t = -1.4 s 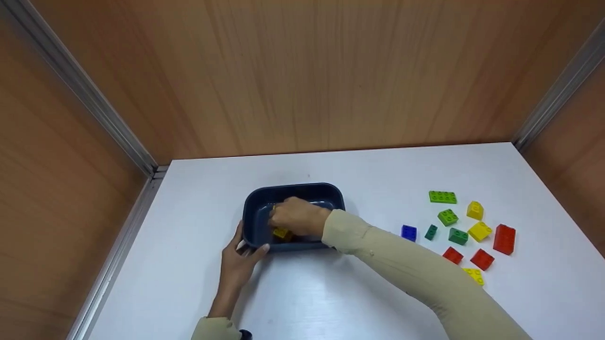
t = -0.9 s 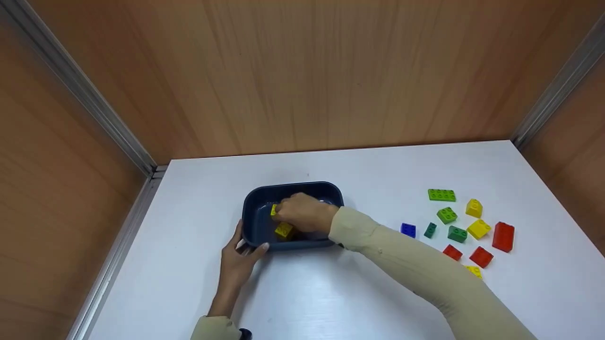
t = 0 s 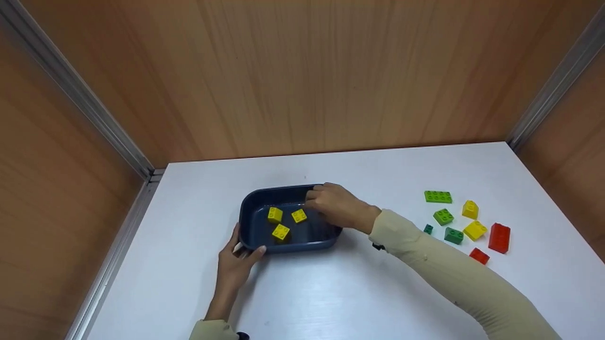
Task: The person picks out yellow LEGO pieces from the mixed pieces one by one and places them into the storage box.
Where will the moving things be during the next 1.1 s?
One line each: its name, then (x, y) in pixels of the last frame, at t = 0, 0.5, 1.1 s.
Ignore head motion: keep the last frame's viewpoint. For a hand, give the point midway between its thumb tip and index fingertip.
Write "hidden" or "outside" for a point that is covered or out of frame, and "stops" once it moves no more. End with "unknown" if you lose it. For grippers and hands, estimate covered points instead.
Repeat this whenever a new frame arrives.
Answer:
right hand: (305, 211) (319, 206) (338, 206)

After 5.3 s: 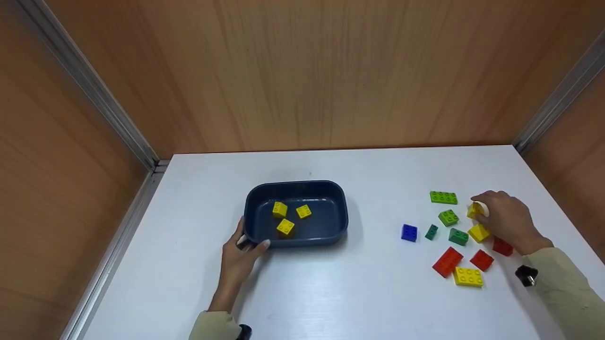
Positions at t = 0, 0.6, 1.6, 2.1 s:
yellow rounded LEGO brick: (475, 210) (474, 211) (459, 196) (440, 192)
right hand: (469, 210) (470, 212) (455, 197) (435, 192)

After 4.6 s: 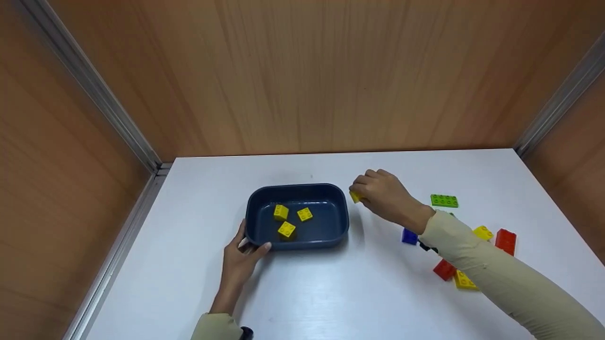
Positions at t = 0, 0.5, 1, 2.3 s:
yellow rounded LEGO brick: (355, 196) (339, 200) (324, 207) (304, 226)
right hand: (349, 196) (333, 199) (318, 208) (295, 223)

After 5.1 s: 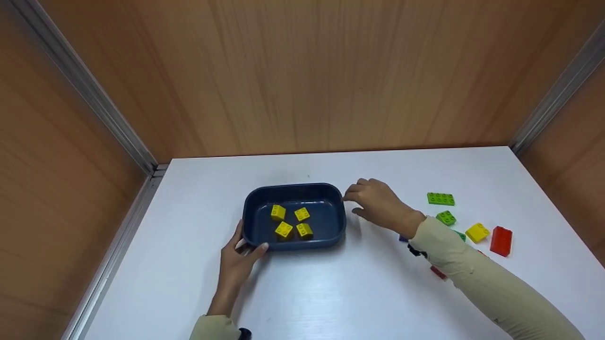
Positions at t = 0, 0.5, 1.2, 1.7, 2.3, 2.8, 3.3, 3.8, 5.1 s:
yellow sloped LEGO brick: (477, 232) (477, 232) (477, 232) (477, 232) (477, 232) (477, 232) (477, 233) (476, 232) (454, 215)
right hand: (344, 207) (367, 208) (398, 211) (416, 216) (438, 224) (457, 227) (472, 232) (474, 234) (455, 215)

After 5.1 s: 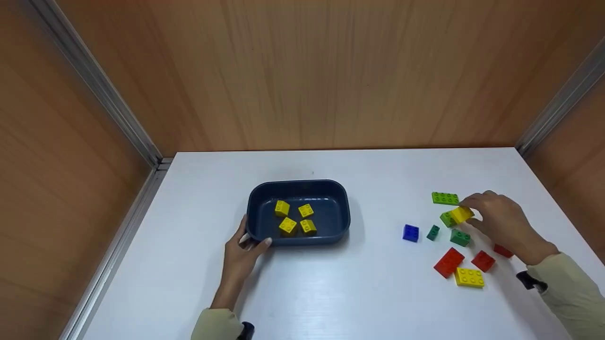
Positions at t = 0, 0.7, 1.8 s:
yellow sloped LEGO brick: (460, 214) (426, 204) (376, 193)
right hand: (460, 215) (423, 205) (372, 192)

